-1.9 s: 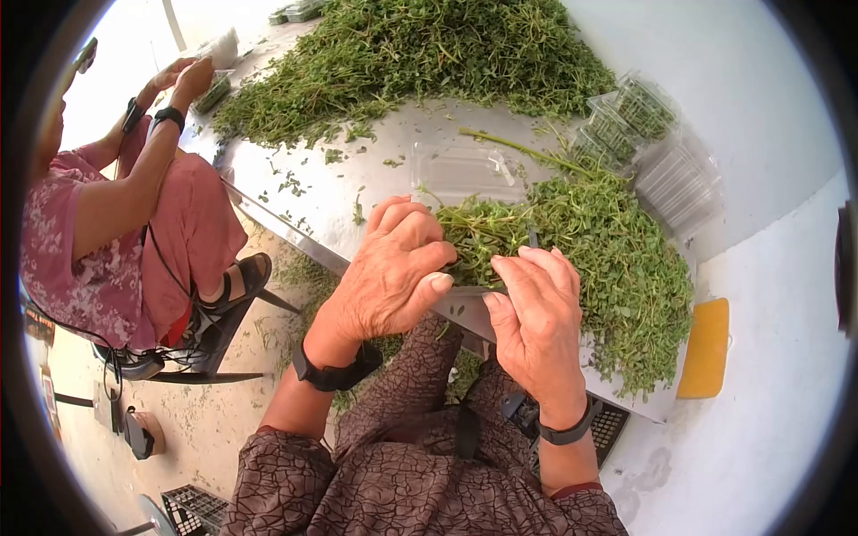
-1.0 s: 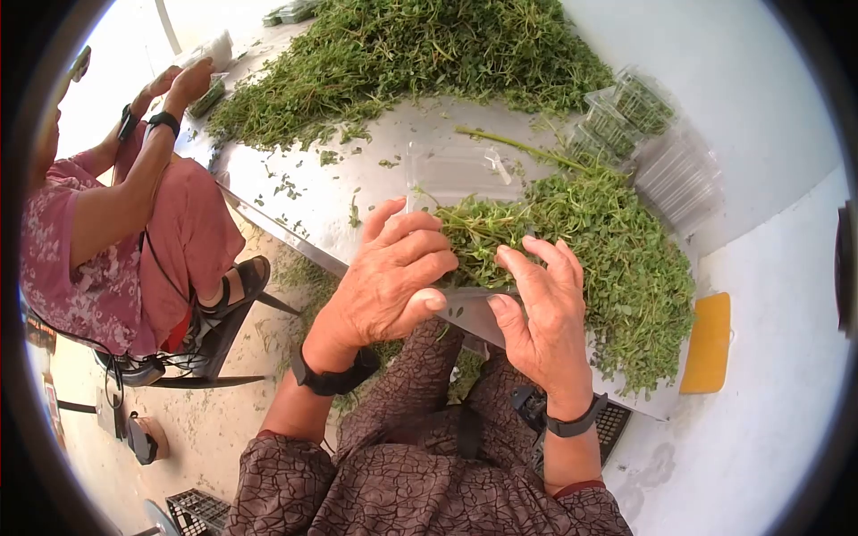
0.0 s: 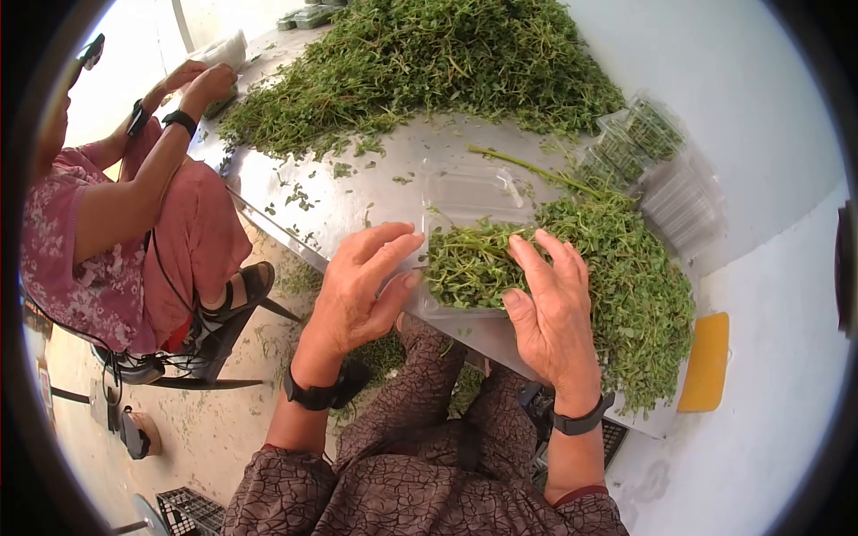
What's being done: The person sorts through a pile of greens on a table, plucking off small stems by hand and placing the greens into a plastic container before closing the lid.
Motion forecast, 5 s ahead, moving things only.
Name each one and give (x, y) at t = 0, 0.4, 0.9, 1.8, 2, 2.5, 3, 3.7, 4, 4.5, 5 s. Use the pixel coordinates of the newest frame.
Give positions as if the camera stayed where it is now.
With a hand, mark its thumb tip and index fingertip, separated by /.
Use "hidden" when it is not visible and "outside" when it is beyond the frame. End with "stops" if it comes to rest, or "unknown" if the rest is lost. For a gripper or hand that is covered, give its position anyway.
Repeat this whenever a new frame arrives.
leafy green sprig with long stem: hidden hidden hidden hidden hidden (659, 309) (683, 310) (599, 344) (580, 359) (556, 363) (535, 354)
left hand: (405, 271)/(419, 235) (418, 261)/(426, 253) (440, 284)/(463, 262) (424, 339)/(435, 331) (446, 365)/(462, 364) (483, 399)/(499, 400) (537, 389)/(549, 376) (570, 371)/(573, 303) (567, 381)/(578, 365) (557, 378)/(568, 372) (530, 368)/(541, 374)
right hand: (501, 290)/(520, 238) (496, 293)/(513, 245) (545, 321)/(561, 271) (650, 336)/(663, 339) (644, 325)/(662, 328) (659, 314)/(662, 318) (690, 303)/(682, 298) (630, 325)/(616, 318) (593, 356)/(582, 342) (564, 368)/(568, 358) (545, 356)/(543, 349)

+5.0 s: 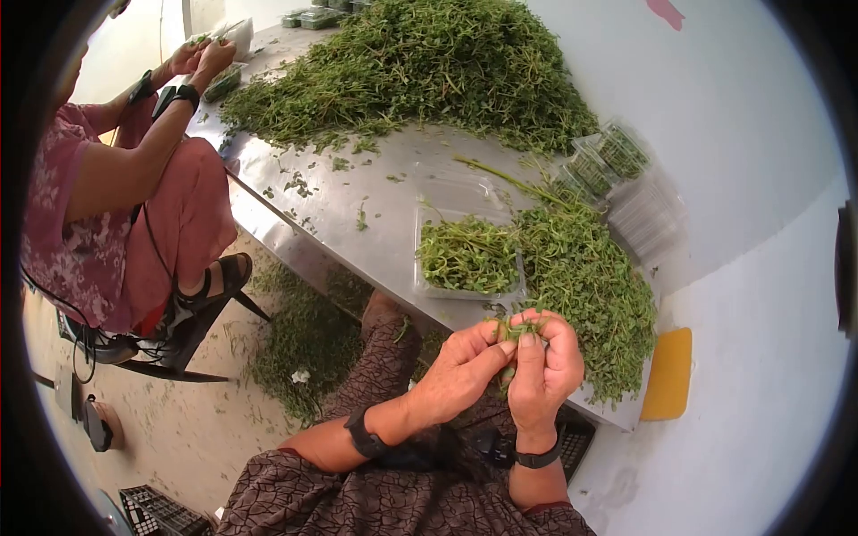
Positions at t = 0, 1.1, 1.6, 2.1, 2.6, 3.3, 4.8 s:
leafy green sprig with long stem: (516, 332) (501, 305) (497, 267) (461, 229) stops
short green stem piece: hidden hidden (460, 353) (442, 332) (437, 326) (434, 321) (490, 360)
left hand: (512, 345)/(521, 350) (481, 357)/(497, 359) (438, 368)/(442, 374) (423, 340)/(425, 353) (419, 337)/(428, 346) (415, 331)/(428, 340) (478, 366)/(483, 364)
right hand: (526, 332)/(524, 326) (500, 302)/(486, 300) (506, 259)/(495, 262) (461, 228)/(465, 227) (466, 232)/(467, 211) (471, 289)/(461, 252) (495, 366)/(502, 360)

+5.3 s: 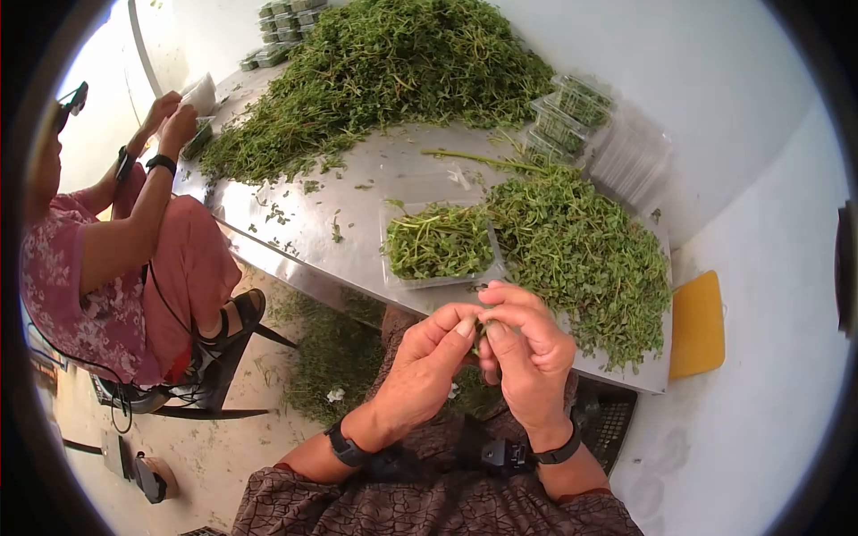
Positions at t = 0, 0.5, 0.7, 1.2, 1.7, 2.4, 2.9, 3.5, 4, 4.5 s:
clear plastic clamshell container: (434, 222) (434, 222) (434, 222) (434, 222) (434, 222) (434, 222) (434, 222) (434, 226) (416, 232) (400, 233)
small leafy green sprig: hidden hidden hidden hidden hidden hidden (573, 274) (552, 260) (430, 216) (409, 242)
left hand: (464, 318)/(492, 314) (477, 246)/(492, 227) (472, 253)/(485, 233) (465, 270)/(468, 250) (448, 318)/(452, 305) (413, 325)/(416, 316) (380, 295)/(385, 291) (384, 289)/(389, 268) (428, 333)/(428, 304) (379, 300)/(371, 271)
right hand: (492, 324)/(484, 317) (573, 323)/(557, 320) (601, 317)/(584, 313) (617, 290)/(618, 276) (557, 269)/(565, 260) (548, 292)/(553, 264) (568, 278)/(567, 275) (558, 258)/(558, 255) (440, 223)/(442, 217) (445, 252)/(436, 220)

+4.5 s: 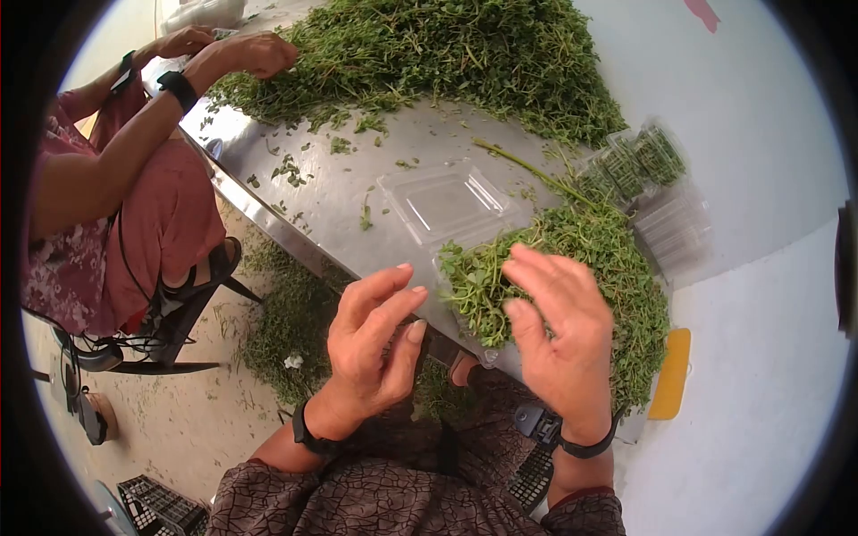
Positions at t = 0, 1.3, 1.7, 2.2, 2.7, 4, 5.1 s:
clear plastic clamshell container: (472, 257) (486, 254) (472, 253) (493, 269) (490, 267) (514, 288) (491, 289)
left hand: (416, 324)/(420, 292) (396, 208)/(378, 198) (418, 223)/(364, 190) (418, 248)/(380, 209) (416, 257)/(385, 219) (445, 331)/(480, 315) (342, 268)/(343, 244)
right hand: (519, 296)/(524, 258) (516, 388)/(541, 358) (510, 388)/(538, 355) (543, 328)/(557, 303) (537, 319)/(553, 289) (503, 378)/(527, 349) (508, 386)/(521, 356)

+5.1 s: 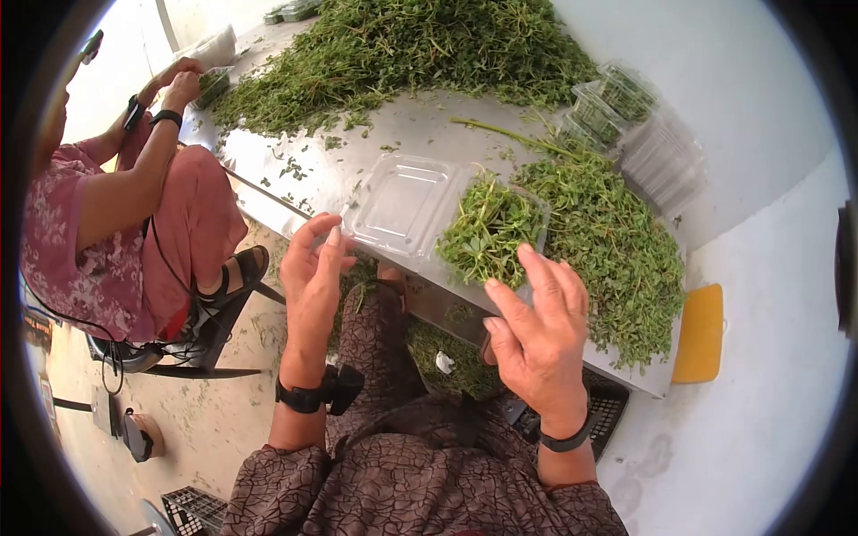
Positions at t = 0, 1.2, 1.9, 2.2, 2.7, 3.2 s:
clear plastic clamshell container: (453, 224) (453, 213) (447, 210) stops
left hand: (334, 231)/(338, 216) (350, 283)/(342, 244) (370, 298)/(356, 254) (369, 301)/(358, 255) (369, 296)/(357, 253) (392, 316)/(375, 264)
right hand: (493, 322)/(494, 285) (451, 304)/(467, 266) (516, 197)/(523, 148) (476, 180)/(469, 145) (476, 192)/(454, 165) (490, 265)/(490, 198)

